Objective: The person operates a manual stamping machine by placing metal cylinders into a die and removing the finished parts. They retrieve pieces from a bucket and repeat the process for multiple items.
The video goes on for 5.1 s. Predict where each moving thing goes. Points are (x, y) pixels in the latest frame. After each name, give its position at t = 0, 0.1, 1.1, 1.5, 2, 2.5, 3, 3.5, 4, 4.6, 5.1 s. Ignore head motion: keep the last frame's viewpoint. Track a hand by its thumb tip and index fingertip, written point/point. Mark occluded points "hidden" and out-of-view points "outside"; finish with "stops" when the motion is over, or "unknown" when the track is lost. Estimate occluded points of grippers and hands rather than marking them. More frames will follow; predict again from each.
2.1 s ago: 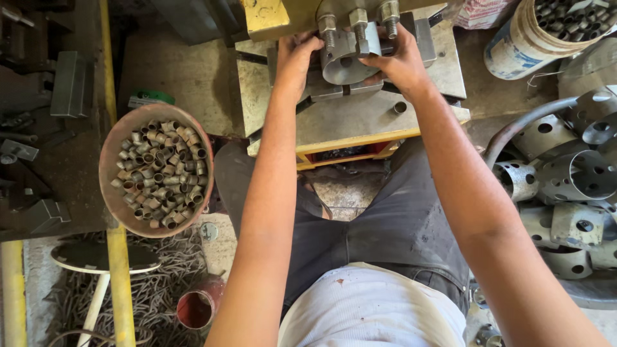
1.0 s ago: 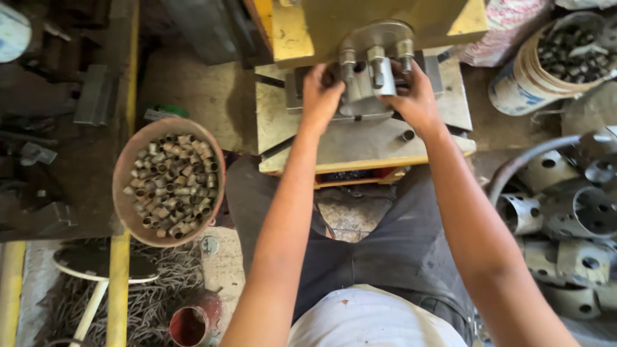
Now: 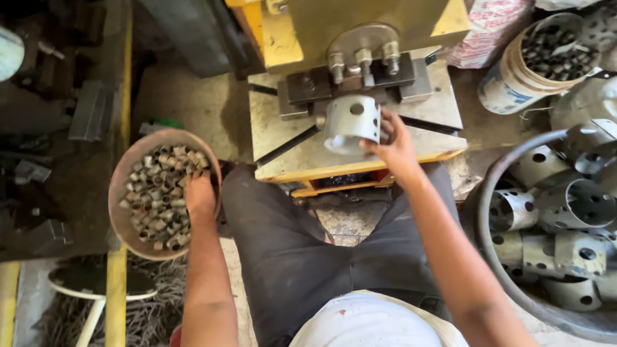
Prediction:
perforated metal cylinder: (352, 123) (367, 110) (366, 89) (364, 89) (366, 87) (364, 89) (362, 90) (359, 115) (351, 153) (336, 168) (345, 200)
small metal bushing: (321, 122) (335, 110) hidden hidden hidden hidden hidden hidden hidden hidden hidden
small metal bushing: hidden hidden hidden hidden hidden hidden hidden hidden (321, 144) (299, 166) (297, 199)
left hand: (208, 181)/(208, 173) (216, 175)/(211, 166) (359, 71)/(345, 67) (360, 71)/(345, 67) (361, 90)/(334, 55) (353, 100)/(324, 70) (353, 99)/(335, 64) (344, 140)/(314, 88) (217, 166)/(199, 158) (211, 201)/(189, 187) (201, 203)/(192, 191)
right hand: (362, 145)/(377, 109) (377, 131)/(390, 96) (370, 100)/(378, 68) (378, 97)/(382, 70) (377, 94)/(384, 63) (376, 96)/(381, 69) (375, 100)/(379, 73) (374, 137)/(390, 89) (357, 167)/(367, 134) (347, 188)/(361, 140) (349, 213)/(376, 162)

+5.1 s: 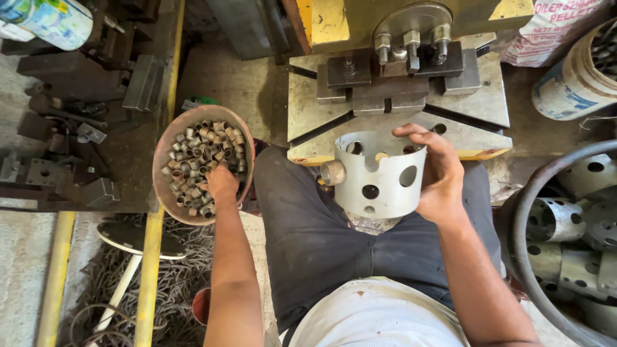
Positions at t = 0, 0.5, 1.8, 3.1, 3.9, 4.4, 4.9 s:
perforated metal cylinder: (379, 175) (383, 183) (405, 72) stops
small metal bushing: (332, 173) (347, 181) hidden hidden hidden hidden hidden
left hand: (233, 180)/(226, 168) (231, 168)/(223, 156) (381, 64)/(372, 50) (403, 49)/(386, 50) (386, 82)/(371, 49) (389, 79)/(380, 51) (387, 80)/(379, 56)
right hand: (382, 190)/(415, 139) (382, 193)/(413, 139) (409, 80)/(424, 52) (410, 69)/(425, 50) (416, 72)/(428, 54) stops

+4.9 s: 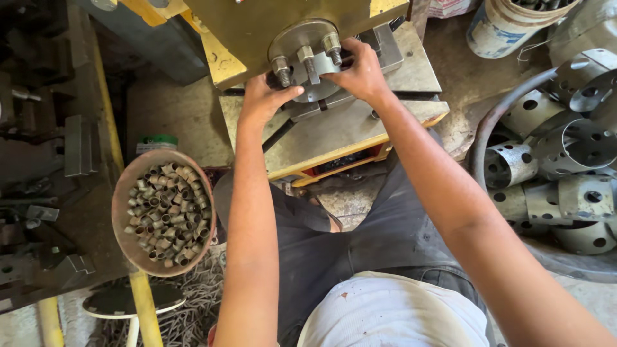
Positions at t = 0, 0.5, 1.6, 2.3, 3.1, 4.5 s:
perforated metal cylinder: (314, 75) (320, 79) (319, 163) (298, 204) (326, 76) (318, 75)
small metal bushing: hidden hidden (287, 157) (255, 203) hidden hidden
left hand: (300, 91)/(286, 67) (303, 92)/(280, 63) (306, 193)/(280, 145) (197, 220)/(183, 217) (300, 90)/(289, 73) (297, 57)/(285, 64)
right hand: (324, 74)/(333, 53) (328, 82)/(335, 39) (322, 186)/(328, 142) (310, 224)/(309, 167) (334, 87)/(338, 56) (327, 81)/(328, 48)

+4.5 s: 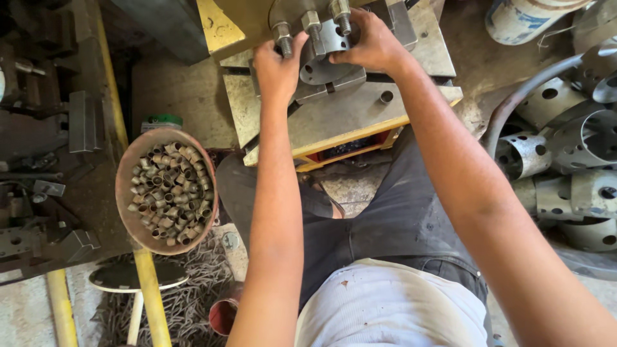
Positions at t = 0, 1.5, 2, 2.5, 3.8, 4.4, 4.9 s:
perforated metal cylinder: (325, 54) (324, 49) (325, 49) (326, 50) (384, 166) outside outside
left hand: (303, 34)/(291, 42) (295, 46)/(287, 36) (295, 60)/(282, 34) (295, 60)/(287, 28) (379, 166)/(371, 148) (381, 162)/(381, 147) (440, 183)/(448, 172)
right hand: (334, 60)/(336, 25) (334, 49)/(341, 19) (335, 49)/(340, 21) (335, 49)/(341, 22) (390, 171)/(401, 138) outside/(611, 337) outside

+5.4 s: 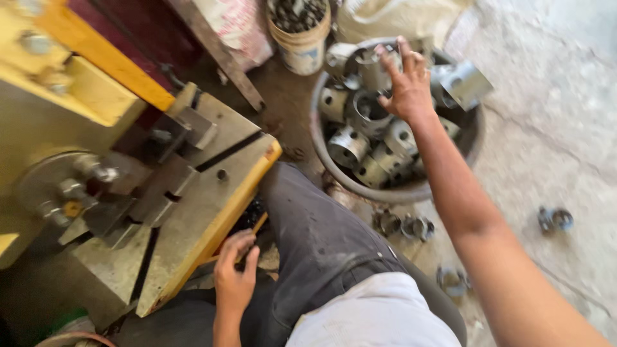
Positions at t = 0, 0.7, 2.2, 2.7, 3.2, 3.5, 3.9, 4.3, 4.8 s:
perforated metal cylinder: (382, 66) (333, 146) (200, 193) (159, 170) (145, 162) (148, 159) (145, 157) (140, 157) (138, 157)
small metal bushing: hidden hidden hidden (109, 205) (97, 197) hidden hidden hidden hidden
left hand: (255, 248)/(250, 237) (274, 226)/(255, 199) (78, 326)/(63, 339) (113, 215)/(99, 195) (110, 197)/(90, 196) (106, 177)/(92, 175) (107, 157)/(98, 165) (109, 152)/(110, 170) (105, 151)/(102, 163)
right hand: (385, 100)/(381, 53) (352, 167)/(354, 120) (223, 199)/(204, 164) (188, 179)/(145, 142) (176, 162)/(144, 124) (166, 157)/(137, 126) (147, 160)/(129, 137) (145, 159)/(128, 140) (143, 156)/(122, 134)

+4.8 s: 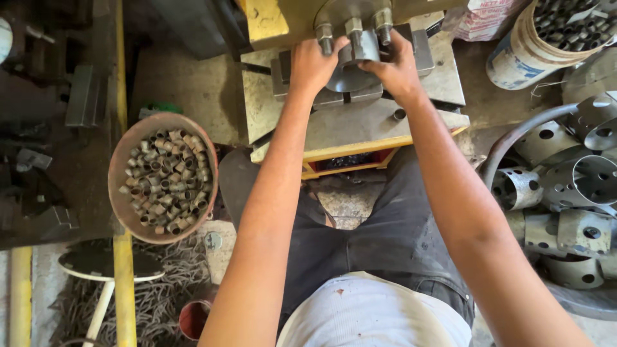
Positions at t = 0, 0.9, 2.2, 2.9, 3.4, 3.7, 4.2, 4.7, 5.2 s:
perforated metal cylinder: (352, 62) (353, 59) (354, 60) (354, 59) (353, 59) (354, 60) (355, 62) (357, 103) (330, 141)
small metal bushing: hidden hidden hidden hidden hidden hidden hidden (327, 88) (299, 130)
left hand: (347, 37)/(330, 45) (350, 40)/(335, 33) (355, 31)/(336, 33) (343, 48)/(319, 25) (342, 71)/(315, 27) (342, 71)/(314, 31) (344, 74)/(311, 37) (337, 130)/(305, 80) (198, 172)/(185, 154)
right hand: (362, 64)/(367, 35) (362, 55)/(369, 31) (364, 54)/(371, 33) (362, 55)/(370, 34) (363, 56)/(370, 34) (368, 57)/(371, 38) (371, 58)/(373, 41) (360, 128)/(387, 91) (340, 158)/(348, 127)

